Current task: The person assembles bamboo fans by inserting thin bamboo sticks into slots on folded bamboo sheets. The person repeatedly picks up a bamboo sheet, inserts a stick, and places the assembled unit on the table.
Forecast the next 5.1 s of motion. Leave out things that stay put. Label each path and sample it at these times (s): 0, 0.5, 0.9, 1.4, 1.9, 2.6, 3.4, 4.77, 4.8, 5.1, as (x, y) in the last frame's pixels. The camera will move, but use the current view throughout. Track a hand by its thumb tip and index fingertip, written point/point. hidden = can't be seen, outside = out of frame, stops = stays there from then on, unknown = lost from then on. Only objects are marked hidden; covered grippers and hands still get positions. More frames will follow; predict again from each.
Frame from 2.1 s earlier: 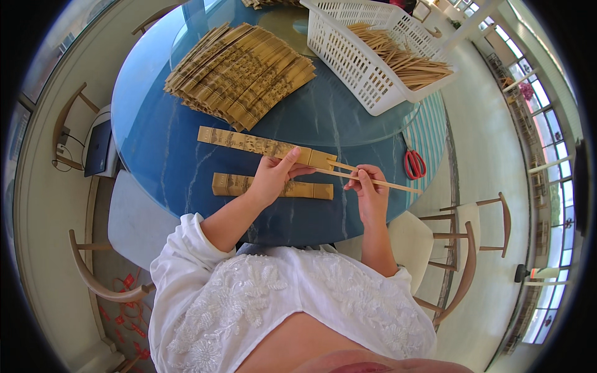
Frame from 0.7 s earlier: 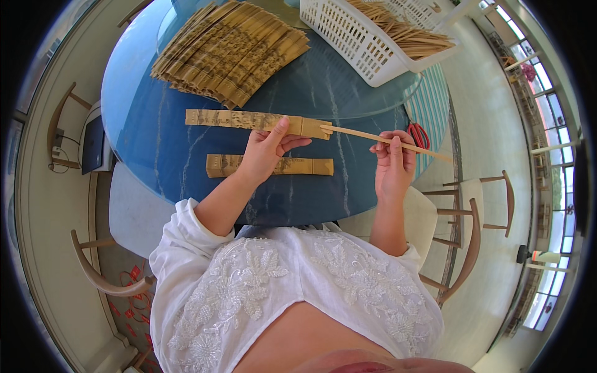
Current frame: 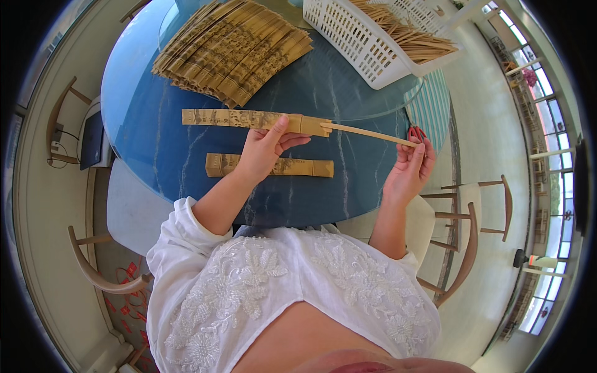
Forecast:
printed paper chopstick sleeve: (256, 119) (256, 120) (264, 119) (266, 121) (263, 123) (324, 115) (219, 31) hidden hidden hidden
bamboo chopstick: (362, 131) (338, 127) (343, 127) (337, 124) (328, 123) hidden hidden hidden hidden hidden
left hand: (281, 117)/(299, 119) (283, 117)/(301, 121) (284, 116)/(300, 118) (285, 118)/(301, 120) (285, 120)/(298, 119) (250, 119)/(259, 118) (165, 80)/(172, 81) (273, 176)/(274, 157) stops
right hand: (422, 147)/(426, 137) (381, 136)/(382, 129) (374, 132)/(372, 126) (333, 141)/(349, 114) (315, 140)/(336, 113) (395, 133)/(399, 122) (366, 131)/(371, 118) (386, 37)/(384, 33) (381, 42)/(378, 40) (375, 51)/(376, 54)

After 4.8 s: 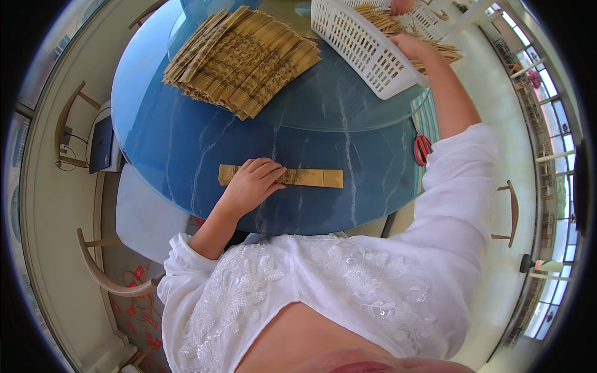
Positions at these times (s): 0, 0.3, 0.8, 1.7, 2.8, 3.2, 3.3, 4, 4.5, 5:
printed paper chopstick sleeve: (289, 176) (289, 176) (278, 168) (273, 169) (272, 172) (275, 175) (278, 175) (286, 180) (276, 185) (276, 185)
bamboo chopstick: hidden hidden hidden hidden hidden hidden hidden hidden (424, 100) (358, 168)
bamboo chopstick: hidden hidden hidden hidden hidden hidden hidden hidden (397, 111) (360, 178)
left hand: (282, 186)/(284, 169) (280, 185)/(282, 171) (273, 182)/(276, 173) (270, 183)/(271, 175) (268, 181)/(269, 173) (272, 183)/(274, 174) (274, 183)/(275, 175) (283, 182)/(283, 175) (278, 179)/(272, 150) (294, 196)/(304, 181)
right hand: (386, 51)/(382, 49) (380, 60)/(381, 63) (375, 56)/(373, 55) (372, 41)/(372, 47) (366, 33)/(364, 25) (363, 31)/(360, 32) (361, 32)/(359, 37) (381, 5)/(380, 3) (483, 74)/(465, 73) (395, 150)/(381, 154)

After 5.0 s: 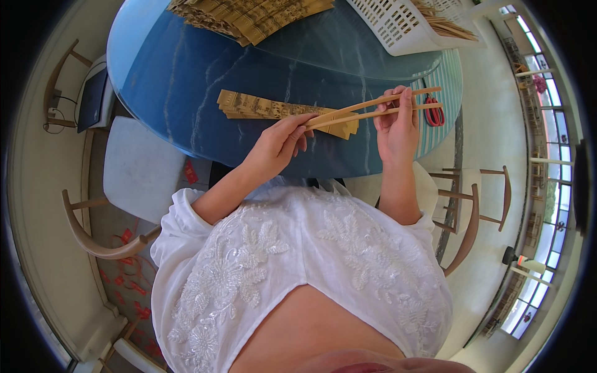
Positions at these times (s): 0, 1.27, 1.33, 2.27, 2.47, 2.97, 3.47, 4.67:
printed paper chopstick sleeve: (283, 111) (288, 112) (287, 111) (288, 109) (288, 110) (312, 121) (285, 111) (283, 110)
bamboo chopstick: (373, 103) (396, 140) stops
bamboo chopstick: (375, 114) (393, 151) stops
left hand: (301, 129)/(312, 114) (328, 136)/(333, 126) (328, 136)/(333, 126) (330, 136)/(335, 126) (331, 133)/(335, 125) (326, 118)/(331, 114) (330, 136)/(338, 125) (325, 135)/(332, 122)
right hand: (413, 90)/(398, 92) (422, 137)/(414, 137) (421, 136)/(413, 135) unknown

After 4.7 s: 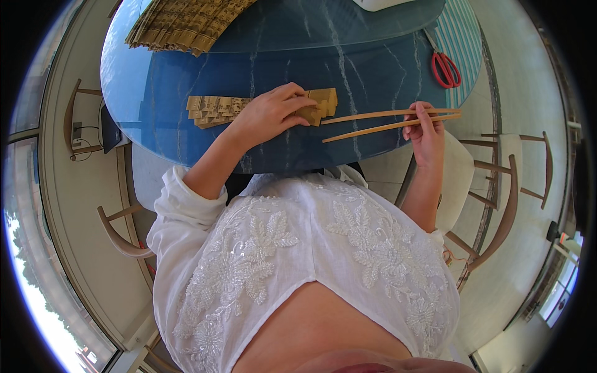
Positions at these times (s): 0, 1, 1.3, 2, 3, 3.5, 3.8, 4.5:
printed paper chopstick sleeve: (241, 111) (259, 106) (266, 97) (266, 103) (261, 104) (262, 104) (264, 103) (251, 130)
bamboo chopstick: (394, 113) (364, 93) (325, 92) (322, 94) (396, 76) (404, 89) (403, 89) (385, 89)
bamboo chopstick: (395, 126) (366, 108) (330, 106) (325, 110) (398, 93) (405, 106) (405, 107) (399, 110)
left hand: (305, 121)/(310, 106) (291, 97)/(296, 87) (293, 90)/(297, 76) (297, 108)/(301, 93) (289, 100)/(291, 95) (291, 99)/(293, 96) (294, 102)/(296, 96) (291, 100)/(301, 91)
right hand: (422, 106)/(413, 105) (387, 75)/(373, 82) (326, 84)/(320, 89) (320, 91)/(315, 93) (416, 70)/(403, 68) (442, 86)/(428, 82) (442, 88)/(427, 84) (425, 83)/(412, 80)

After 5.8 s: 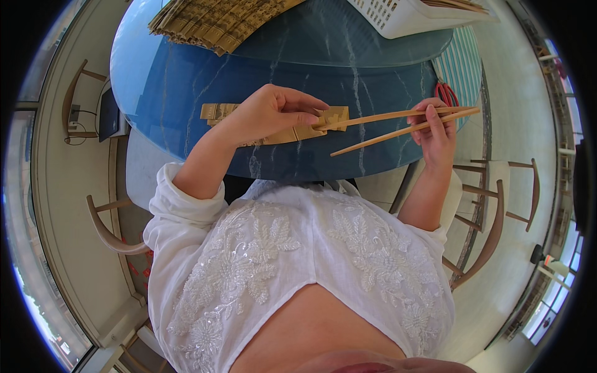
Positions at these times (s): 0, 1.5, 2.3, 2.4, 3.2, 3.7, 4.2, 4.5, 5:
bamboo chopstick: (394, 115) (385, 106) (358, 111) (358, 111) (337, 119) (329, 121) (323, 116) hidden hidden
bamboo chopstick: (407, 131) (399, 123) (370, 126) (371, 128) (344, 138) (329, 151) (340, 127) (429, 119) (411, 117)
left hand: (314, 122)/(326, 105) (318, 121)/(331, 97) (318, 120)/(325, 98) (306, 119)/(310, 104) (296, 121)/(299, 122) (293, 124)/(295, 124) (290, 119)/(292, 119) (283, 121)/(285, 121) (286, 121)/(288, 122)
right hand: (431, 106)/(419, 107) (426, 94)/(416, 97) (388, 96)/(378, 102) (392, 97)/(381, 102) (361, 110)/(346, 108) (342, 119)/(326, 111) (351, 110)/(341, 100) (467, 125)/(460, 113) (448, 121)/(441, 110)

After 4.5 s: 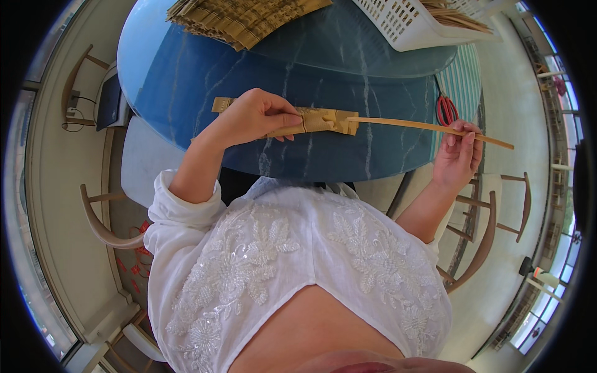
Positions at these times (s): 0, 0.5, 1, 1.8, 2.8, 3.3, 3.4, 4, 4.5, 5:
printed paper chopstick sleeve: (271, 131) (272, 132) (274, 132) (276, 130) (291, 137) (330, 109) (329, 111) (287, 25) outside hidden
bamboo chopstick: (435, 128) (420, 125) (369, 113) (347, 103) hidden hidden hidden hidden hidden hidden
left hand: (298, 120)/(299, 121) (301, 120)/(302, 121) (303, 120)/(304, 120) (311, 111)/(314, 112) (324, 116)/(327, 112) (273, 133)/(277, 129) (273, 136)/(279, 131) (232, 74)/(240, 72) (189, 9)/(187, 16) (271, 81)/(266, 64)
right hand: (469, 135)/(463, 124) (453, 130)/(447, 120) (395, 107)/(395, 93) (343, 118)/(377, 88) (349, 109)/(357, 93) (399, 96)/(403, 87) (401, 95)/(404, 86) (407, 96)/(409, 86) (392, 96)/(393, 87) (391, 96)/(392, 86)

